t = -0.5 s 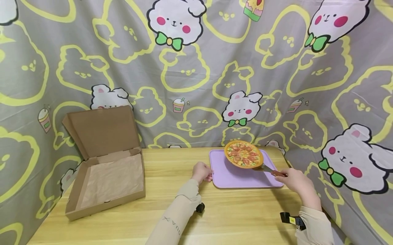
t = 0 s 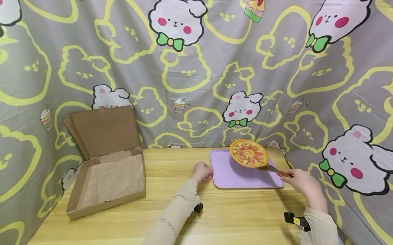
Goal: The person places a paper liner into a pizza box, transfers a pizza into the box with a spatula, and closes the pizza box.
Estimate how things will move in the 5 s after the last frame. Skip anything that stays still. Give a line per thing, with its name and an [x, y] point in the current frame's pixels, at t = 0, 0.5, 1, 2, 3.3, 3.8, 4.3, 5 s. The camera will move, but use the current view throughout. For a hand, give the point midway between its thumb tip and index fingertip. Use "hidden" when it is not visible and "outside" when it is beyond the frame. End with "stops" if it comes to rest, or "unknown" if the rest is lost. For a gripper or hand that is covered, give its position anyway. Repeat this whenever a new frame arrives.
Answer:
toy pizza: [249, 154] [247, 154] [244, 154] [218, 156] [178, 156] [167, 156] [156, 158] [136, 162]
metal spatula with wooden handle: [273, 169] [272, 170] [269, 169] [244, 166] [203, 163] [194, 162] [184, 163] [166, 166]
left hand: [213, 172] [200, 164] [184, 158] [139, 157] [77, 177] [69, 186] [71, 191] [75, 193]
right hand: [284, 180] [284, 181] [282, 181] [256, 176] [215, 171] [206, 170] [195, 170] [177, 173]

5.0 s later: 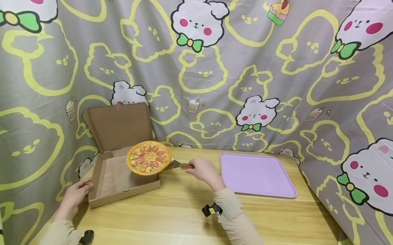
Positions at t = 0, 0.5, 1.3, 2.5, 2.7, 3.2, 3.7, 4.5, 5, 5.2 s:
toy pizza: [149, 158] [140, 160] [130, 164] [130, 170] [130, 170] [130, 169] [130, 169] [127, 167] stops
metal spatula with wooden handle: [176, 164] [168, 166] [156, 167] [154, 171] [154, 170] [152, 167] [153, 165] [148, 161] stops
right hand: [187, 172] [178, 173] [165, 174] [161, 177] [161, 176] [158, 168] [157, 165] [152, 158] [152, 153] [154, 153]

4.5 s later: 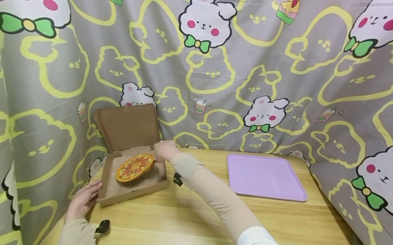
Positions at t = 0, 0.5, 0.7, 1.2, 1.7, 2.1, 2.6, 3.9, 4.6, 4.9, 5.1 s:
metal spatula with wooden handle: [156, 161] [155, 159] [157, 160] [159, 163] [162, 166] [166, 166] [173, 162] [185, 151] [194, 152] [199, 153] [205, 154]
left hand: [99, 182] [100, 183] [100, 183] [100, 183] [100, 182] [100, 183] [100, 183] [100, 182] [97, 172] [100, 166] [103, 163]
right hand: [160, 159] [160, 154] [162, 154] [167, 155] [173, 154] [179, 155] [188, 152] [203, 153] [211, 159] [216, 160] [220, 160]

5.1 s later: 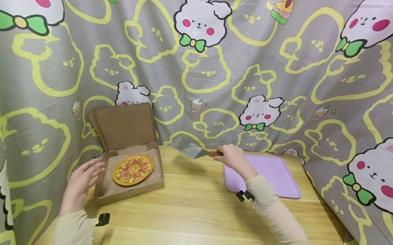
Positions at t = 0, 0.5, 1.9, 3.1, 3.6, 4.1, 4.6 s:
metal spatula with wooden handle: [201, 152] [214, 151] [255, 166] [269, 172] [275, 172] [279, 174] [280, 174]
left hand: [98, 162] [110, 156] [167, 150] [205, 163] [218, 170] [226, 176] [226, 178]
right hand: [216, 159] [230, 159] [272, 178] [285, 186] [291, 185] [296, 186] [297, 187]

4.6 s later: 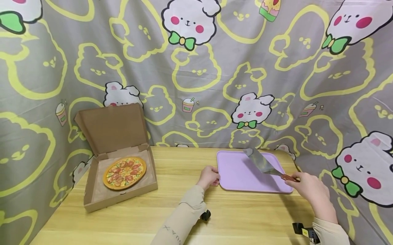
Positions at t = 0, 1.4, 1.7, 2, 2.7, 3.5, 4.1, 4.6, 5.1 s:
left hand: [220, 176] [220, 178] [221, 178] [220, 178] [220, 178] [211, 168] [202, 164] [187, 164] [167, 159]
right hand: [289, 182] [288, 187] [285, 187] [285, 187] [287, 183] [285, 171] [264, 164] [239, 159] [219, 152]

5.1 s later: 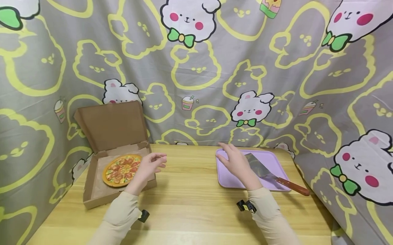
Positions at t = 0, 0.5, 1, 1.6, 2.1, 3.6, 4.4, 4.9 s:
left hand: [166, 157] [142, 155] [118, 152] [95, 136] [82, 126] [78, 119] [76, 120] [74, 120]
right hand: [218, 150] [196, 148] [176, 146] [158, 136] [150, 124] [139, 113] [139, 115] [137, 117]

